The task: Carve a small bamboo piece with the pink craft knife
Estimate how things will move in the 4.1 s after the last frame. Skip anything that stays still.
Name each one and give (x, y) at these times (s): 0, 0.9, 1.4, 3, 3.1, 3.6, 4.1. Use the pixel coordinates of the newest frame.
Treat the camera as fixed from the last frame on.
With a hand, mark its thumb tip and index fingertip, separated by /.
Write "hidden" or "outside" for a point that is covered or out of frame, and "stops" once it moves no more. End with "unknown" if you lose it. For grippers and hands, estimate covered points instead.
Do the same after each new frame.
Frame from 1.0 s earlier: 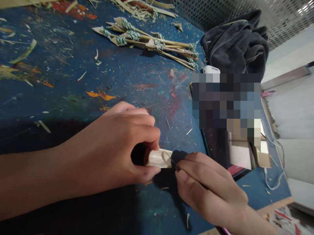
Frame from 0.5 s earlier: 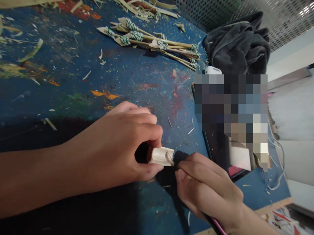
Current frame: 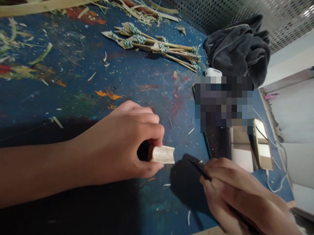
small pale bamboo piece: (162, 155) (162, 155) (159, 168) (156, 172) stops
pink craft knife: (235, 210) (242, 205) (248, 201) (190, 210) outside (205, 234) (175, 196)
left hand: (159, 158)/(151, 151) (160, 154)/(150, 151) (154, 162)/(164, 170) (151, 173)/(163, 172) (154, 174)/(163, 170) (153, 175)/(164, 170) (151, 174)/(165, 169)

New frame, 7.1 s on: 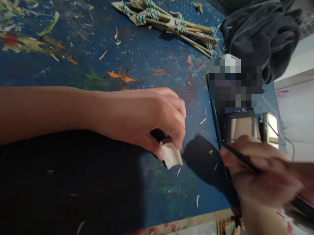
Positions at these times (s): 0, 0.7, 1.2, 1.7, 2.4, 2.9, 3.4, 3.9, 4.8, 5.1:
small pale bamboo piece: (171, 155) (148, 144) (147, 143) (148, 145) hidden hidden (84, 100) (122, 136) hidden hidden
pink craft knife: (262, 175) (210, 196) (195, 182) (196, 175) (197, 162) stops
small bamboo chip: hidden hidden hidden hidden hidden hidden (222, 154) (168, 49) stops
left hand: (163, 162)/(175, 154) (147, 146)/(139, 139) (146, 146)/(136, 137) (146, 153)/(141, 139) unknown
right hand: (269, 171)/(233, 169) (179, 170)/(167, 171) (169, 161)/(171, 177) unknown

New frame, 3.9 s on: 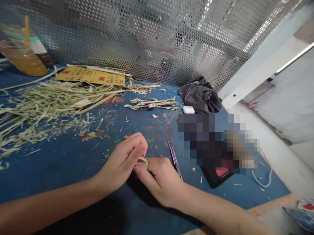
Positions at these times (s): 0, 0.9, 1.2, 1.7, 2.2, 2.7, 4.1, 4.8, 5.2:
small pale bamboo piece: (142, 163) (138, 174) (142, 176) (142, 194) (141, 201) (144, 169) (139, 182) (140, 152) (143, 160)
pink craft knife: (175, 161) (175, 161) (175, 161) (175, 161) (175, 161) (175, 161) (175, 161) (178, 177) (178, 180)
left hand: (145, 142)/(140, 159) (137, 175)/(133, 171) (139, 185)/(134, 179) (153, 168)/(138, 190) (166, 166)/(141, 200) (158, 182)/(146, 161) (153, 167)/(148, 186) (139, 154)/(148, 144) (137, 165)/(149, 155)
right hand: (135, 168)/(143, 181) (123, 213)/(139, 199) (125, 195)/(137, 213) (131, 209)/(152, 218) (127, 226)/(148, 227) (139, 184)/(149, 207) outside (163, 160)/(163, 151) (170, 161)/(164, 150)

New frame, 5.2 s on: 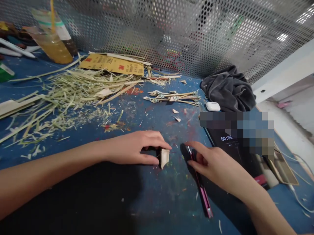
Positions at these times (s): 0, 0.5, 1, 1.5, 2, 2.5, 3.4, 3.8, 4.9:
small pale bamboo piece: (164, 157) (164, 163) (161, 165) (162, 166) (163, 166) (164, 166) (165, 168) stops
pink craft knife: (200, 182) (233, 152) (204, 186) (207, 177) (206, 187) (200, 199) (197, 198) (197, 198) hidden
left hand: (159, 162)/(171, 152) (161, 163)/(171, 160) (159, 163)/(166, 164) (159, 165)/(168, 164) (162, 169)/(172, 165) (162, 169)/(165, 165) (164, 171)/(176, 167) (164, 170)/(175, 163) (162, 177)/(172, 166)
right hand: (192, 161)/(184, 148) (224, 144)/(207, 140) (184, 177)/(178, 176) (185, 177)/(181, 172) (179, 178)/(175, 173) (176, 181)/(182, 199) (178, 184)/(191, 208) (174, 185)/(188, 201) unknown

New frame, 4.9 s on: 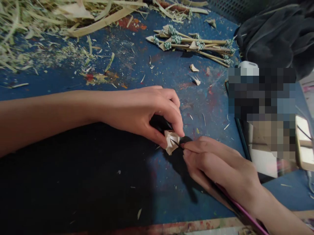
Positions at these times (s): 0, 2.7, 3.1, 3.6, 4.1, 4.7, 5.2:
pink craft knife: hidden hidden hidden hidden (228, 181) (227, 188) (228, 187)
left hand: (167, 151)/(182, 140) (164, 149)/(166, 140) (168, 149)/(166, 137) stops

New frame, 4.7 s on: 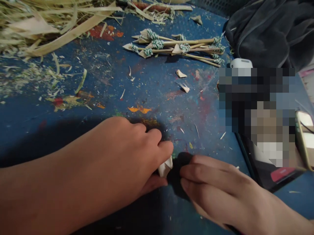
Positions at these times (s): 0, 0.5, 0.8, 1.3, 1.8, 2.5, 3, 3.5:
small pale bamboo piece: (165, 166) (166, 167) (166, 168) (166, 168) (188, 180) (156, 179) (159, 174) (160, 175)
pink craft knife: (230, 227) (230, 228) (230, 229) outside outside hidden outside outside
left hand: (160, 173)/(155, 160) (158, 172)/(154, 159) (159, 172)/(153, 160) (157, 175)/(153, 161) (165, 165)/(154, 156) (151, 182)/(164, 176) (152, 183)/(159, 175) (152, 174)/(156, 176)
right hand: (189, 201)/(191, 210) (195, 197)/(205, 216) (188, 191)/(192, 212) (203, 200)/(200, 217) (229, 209)/(233, 230) (219, 221)/outside (175, 203)/(181, 224) (196, 221)/outside

